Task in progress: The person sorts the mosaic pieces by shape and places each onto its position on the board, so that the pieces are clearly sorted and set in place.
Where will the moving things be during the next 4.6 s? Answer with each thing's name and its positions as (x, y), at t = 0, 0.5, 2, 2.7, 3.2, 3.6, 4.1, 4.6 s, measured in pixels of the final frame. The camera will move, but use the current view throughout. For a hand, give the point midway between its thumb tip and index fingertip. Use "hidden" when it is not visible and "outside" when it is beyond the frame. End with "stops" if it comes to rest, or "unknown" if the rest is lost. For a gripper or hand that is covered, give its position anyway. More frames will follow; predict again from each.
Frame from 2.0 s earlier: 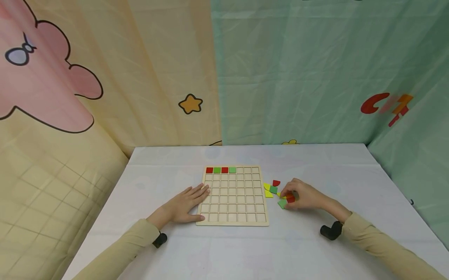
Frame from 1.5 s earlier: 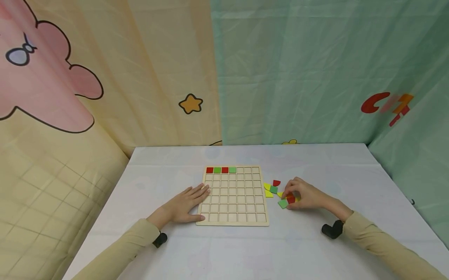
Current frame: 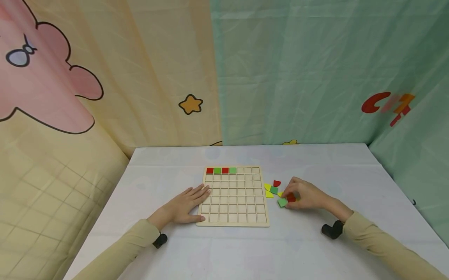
light green square tile: (283, 202) (280, 199) (259, 192) (251, 181) (247, 174) (245, 171) (243, 170) (241, 170)
right hand: (283, 205) (280, 202) (260, 193) (250, 183) (246, 176) (244, 173) stops

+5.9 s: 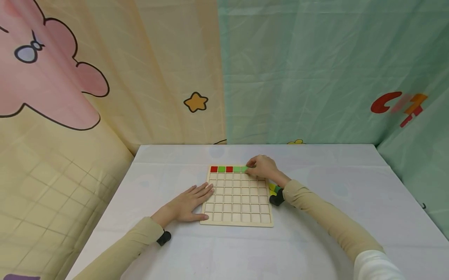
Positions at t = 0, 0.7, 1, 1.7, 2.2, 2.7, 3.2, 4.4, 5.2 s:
right hand: (245, 169) (244, 170) (245, 169) (255, 167) (265, 166) (277, 172) (283, 180) (282, 192) (281, 193)

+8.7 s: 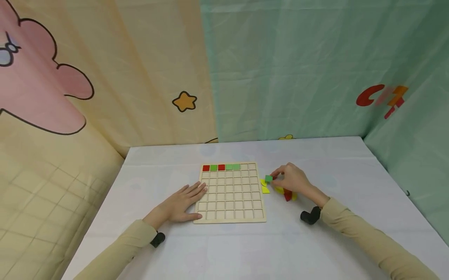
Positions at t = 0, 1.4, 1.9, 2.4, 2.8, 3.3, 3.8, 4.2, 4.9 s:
darker green square tile: (269, 179) (259, 168) (254, 166) (250, 166) (246, 165) stops
right hand: (271, 181) (260, 169) (256, 168) (251, 167) (247, 167) (245, 167) (245, 166) (245, 167) (249, 167)

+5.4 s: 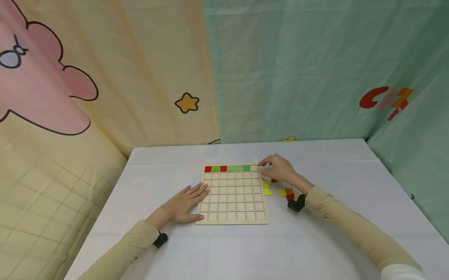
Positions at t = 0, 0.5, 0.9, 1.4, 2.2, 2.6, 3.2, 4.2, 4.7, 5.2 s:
right hand: (259, 170) (266, 174) (275, 176) (285, 182) (295, 190) stops

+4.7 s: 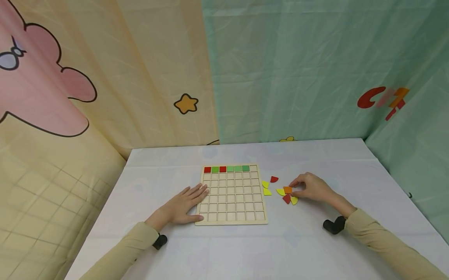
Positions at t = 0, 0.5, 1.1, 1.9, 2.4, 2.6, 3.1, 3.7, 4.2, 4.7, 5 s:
orange square tile: (288, 190) (288, 189) (285, 185) (275, 179) (269, 175) (267, 173) (262, 171) (255, 167) stops
right hand: (290, 192) (291, 192) (288, 188) (277, 181) (271, 177) (268, 176) (263, 172) (257, 168) stops

